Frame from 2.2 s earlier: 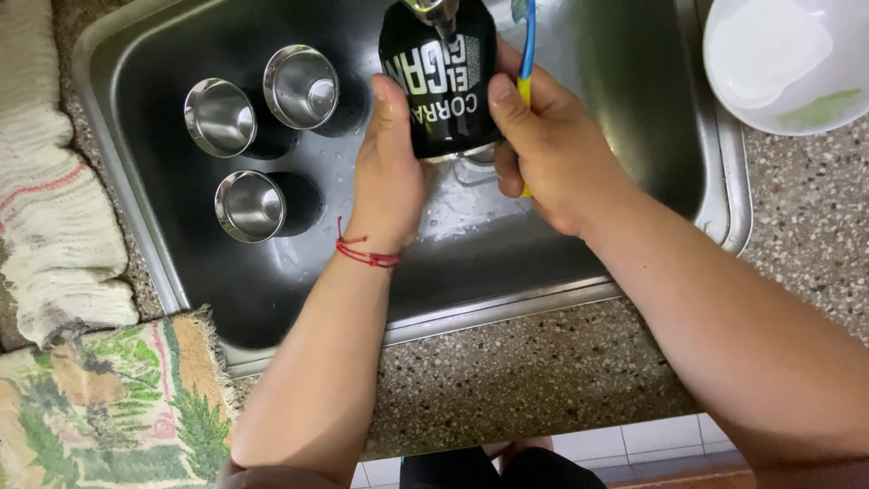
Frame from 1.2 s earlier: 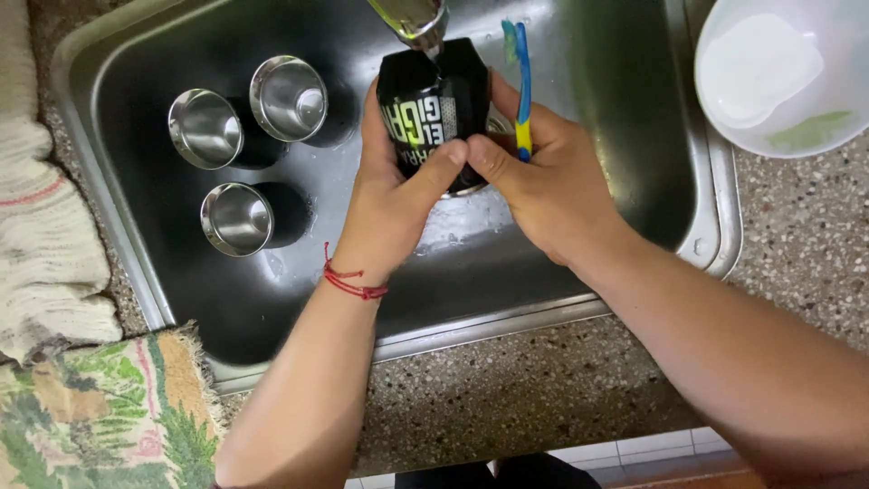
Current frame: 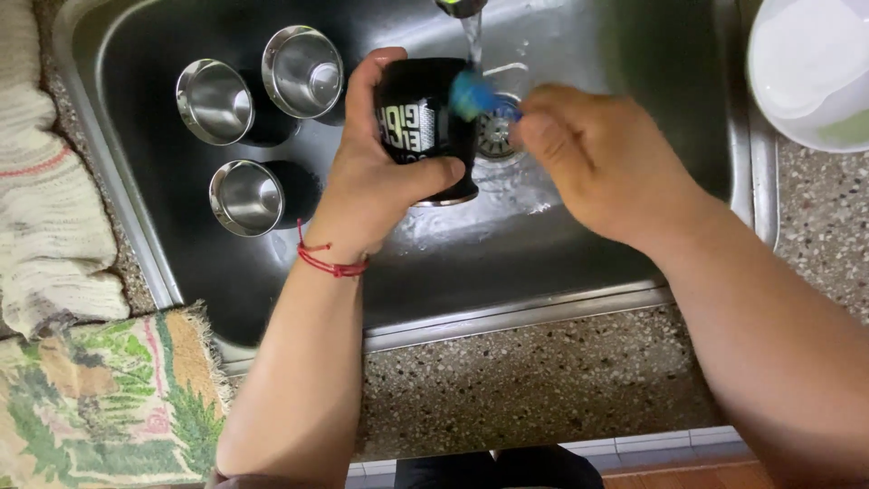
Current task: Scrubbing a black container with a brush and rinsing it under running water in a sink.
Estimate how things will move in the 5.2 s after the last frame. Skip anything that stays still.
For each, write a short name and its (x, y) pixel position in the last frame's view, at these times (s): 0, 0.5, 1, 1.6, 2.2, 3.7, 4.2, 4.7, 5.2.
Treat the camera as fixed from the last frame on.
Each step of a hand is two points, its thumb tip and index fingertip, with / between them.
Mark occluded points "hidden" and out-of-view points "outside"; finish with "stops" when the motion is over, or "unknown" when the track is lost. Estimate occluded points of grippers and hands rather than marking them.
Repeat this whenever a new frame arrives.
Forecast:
black mate cup with steel rim: (428, 125) (445, 141) (444, 136) (447, 136) (486, 169) (551, 217) (559, 218) (561, 219) (567, 223)
blue and yellow toothbrush: (523, 115) (491, 155) (485, 164) (510, 141) (662, 129) (628, 301) (677, 257) (669, 268) (668, 305)
left hand: (454, 165)/(406, 57) (467, 190)/(427, 77) (464, 185)/(434, 75) (406, 114)/(413, 57) (514, 199)/(503, 113) (509, 144)/(602, 197) (517, 149)/(597, 167) (522, 163)/(587, 150) (548, 307)/(591, 142)
right hand: (524, 118)/(528, 158) (491, 162)/(519, 179) (482, 173)/(511, 194) (507, 147)/(508, 164) (662, 145)/(644, 119) (614, 314)/(621, 306) (665, 263)/(668, 282) (661, 278)/(658, 267) (652, 322)/(666, 299)

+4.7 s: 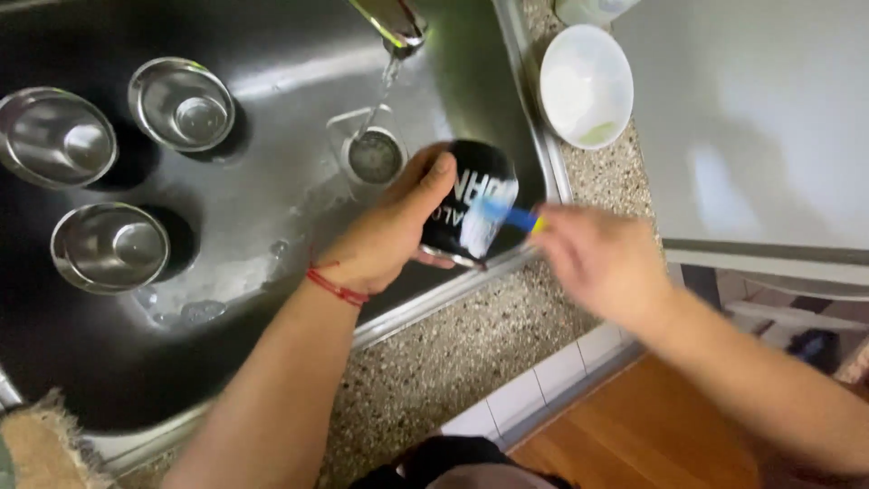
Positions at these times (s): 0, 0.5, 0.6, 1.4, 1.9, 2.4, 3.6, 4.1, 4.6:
black mate cup with steel rim: (468, 202) (477, 201) (480, 199) (467, 192) (463, 188) (460, 187) (460, 184) (461, 182) (469, 190)
blue and yellow toothbrush: (536, 224) (541, 250) (552, 224) (516, 243) (530, 214) (506, 223) (528, 191) (513, 211) (543, 191)
left hand: (445, 160)/(469, 156) (485, 257)/(475, 147) (489, 264)/(472, 143) (477, 260)/(462, 134) (468, 242)/(450, 129) (455, 240)/(447, 132) (462, 241)/(453, 131) (467, 240)/(453, 125) (468, 238)/(461, 134)
right hand: (535, 230)/(528, 227) (537, 261)/(537, 249) (548, 229)/(549, 234) (512, 253)/(518, 243) (527, 223)/(532, 209) (505, 235)/(512, 210) (523, 199)/(531, 208) (507, 218)/(518, 220) (538, 203)/(539, 203)

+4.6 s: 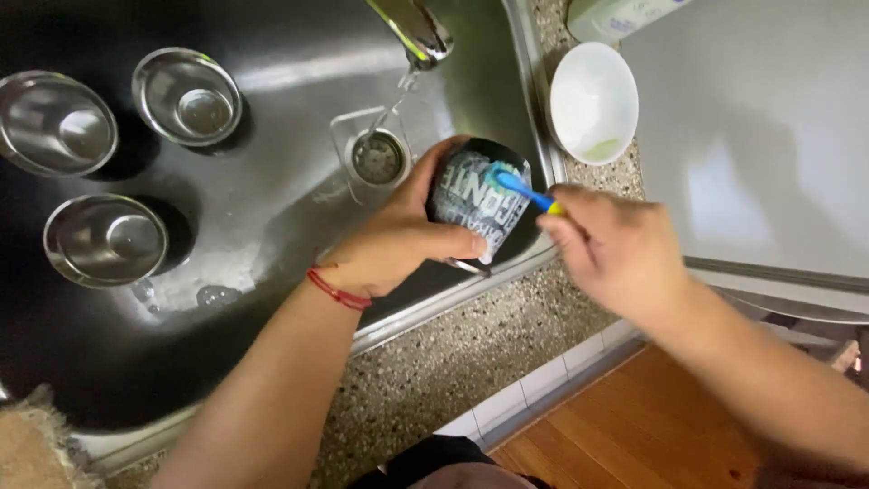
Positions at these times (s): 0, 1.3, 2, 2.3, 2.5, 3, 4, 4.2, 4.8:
black mate cup with steel rim: (478, 201) (486, 196) (479, 191) (472, 188) (469, 186) (460, 179) (395, 114) (395, 109) (401, 116)
blue and yellow toothbrush: (551, 206) (542, 245) (537, 237) (548, 206) (539, 210) (493, 233) (595, 227) stops
left hand: (477, 250)/(472, 144) (459, 210)/(498, 192) (467, 213)/(470, 145) (470, 249)/(461, 130) (476, 257)/(456, 124) (482, 251)/(438, 119) (425, 158)/(353, 71) (422, 150)/(349, 68) (367, 108)/(343, 58)
right hand: (547, 219)/(545, 217) (538, 256)/(531, 242) (530, 244)/(527, 239) (540, 216)/(543, 213) (533, 215)/(535, 213) (490, 251)/(494, 218) (597, 239)/(603, 207) (600, 221)/(613, 190) (458, 58)/(406, 72)

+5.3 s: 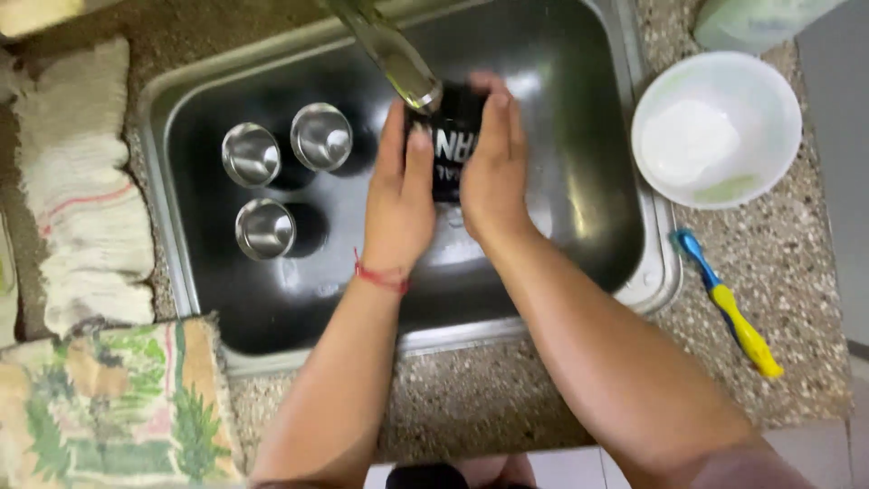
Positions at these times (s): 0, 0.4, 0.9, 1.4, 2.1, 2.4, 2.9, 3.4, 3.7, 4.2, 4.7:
black mate cup with steel rim: (451, 143) (433, 125) (411, 128) (435, 126) (454, 116) (432, 116) (439, 138) (455, 126) (458, 125) (454, 122) (447, 124)
left hand: (419, 139)/(404, 98) (399, 100)/(421, 73) (438, 122)/(325, 94) (384, 102)/(386, 60) (474, 169)/(399, 43) (434, 116)/(402, 65) (379, 100)/(396, 84) (415, 115)/(429, 103) (445, 159)/(423, 62) (428, 108)/(430, 123) (445, 157)/(432, 116)
right hand: (502, 100)/(471, 84) (445, 88)/(423, 93) (453, 87)/(433, 111) (465, 105)/(447, 99) (468, 97)/(455, 103) (478, 87)/(448, 108) (461, 98)/(428, 133) (491, 92)/(449, 132) (490, 97)/(466, 124) (499, 98)/(449, 131) (485, 92)/(456, 115)

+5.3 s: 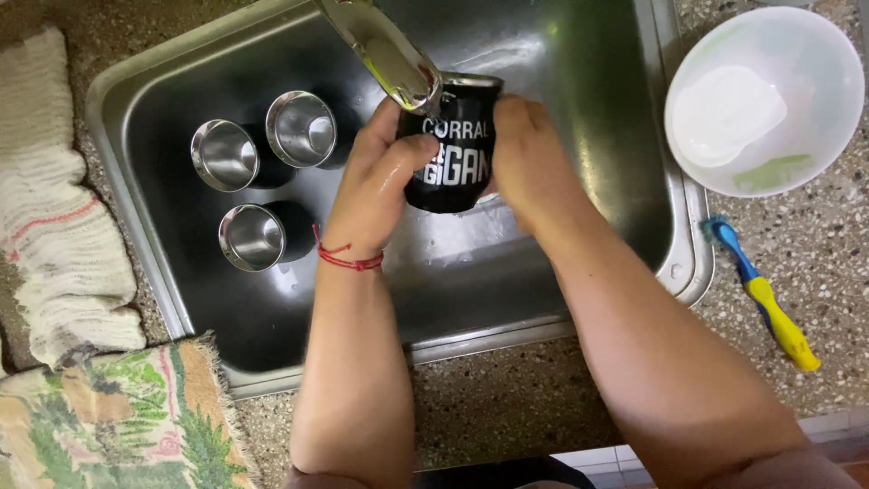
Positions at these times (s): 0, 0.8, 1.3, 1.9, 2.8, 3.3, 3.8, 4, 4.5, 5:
black mate cup with steel rim: (449, 144) (466, 150) (449, 126) (458, 112) (448, 123) (387, 177) (354, 213) (332, 229) (309, 251) (275, 300)
left hand: (427, 143)/(446, 110) (424, 105)/(442, 64) (379, 111)/(427, 87) (497, 137)/(446, 58) (461, 125)/(426, 66) (407, 178)/(344, 115) (306, 238)/(295, 175) (274, 253)/(265, 195) (358, 289)/(213, 223) (321, 339)/(199, 286)
right hand: (516, 104)/(480, 120) (519, 107)/(475, 102) (467, 117)/(438, 119) (494, 73)/(498, 58) (492, 97)/(448, 125) (429, 149)/(359, 218) (402, 169)/(329, 193) (379, 199)/(349, 177) (402, 168)/(326, 186) (323, 211)/(309, 203)

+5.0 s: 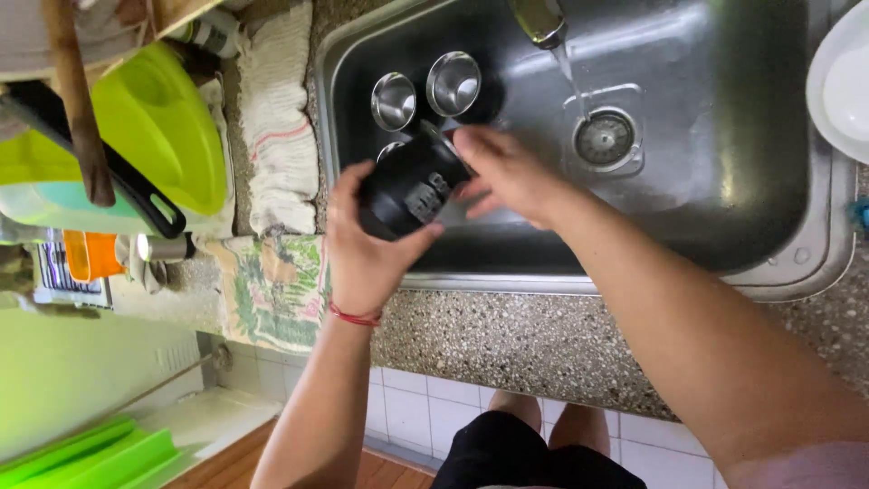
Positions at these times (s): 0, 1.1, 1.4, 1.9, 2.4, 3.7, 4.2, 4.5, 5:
black mate cup with steel rim: (411, 183) (251, 47) (256, 48) (256, 48) (256, 48) hidden hidden hidden hidden
blue and yellow toothbrush: (862, 220) (862, 220) (862, 220) (862, 220) (862, 220) outside outside outside (860, 140)
black mate cup with steel rim: (460, 87) (460, 87) (460, 87) (460, 87) (492, 116) (572, 187) (576, 194) (580, 194) (586, 176)
left hand: (434, 231)/(368, 163) (284, 59)/(230, 50) (308, 118)/(243, 97) (468, 155)/(451, 115) (453, 113)/(461, 117) (527, 195)/(577, 146) (540, 193)/(580, 145) (542, 196)/(581, 148) (548, 192)/(590, 124)
right hand: (457, 134)/(447, 135) (456, 188)/(451, 171) (466, 203)/(463, 182) (508, 166)/(506, 167) (530, 116)/(548, 117) outside outside outside (853, 170)/(860, 160)

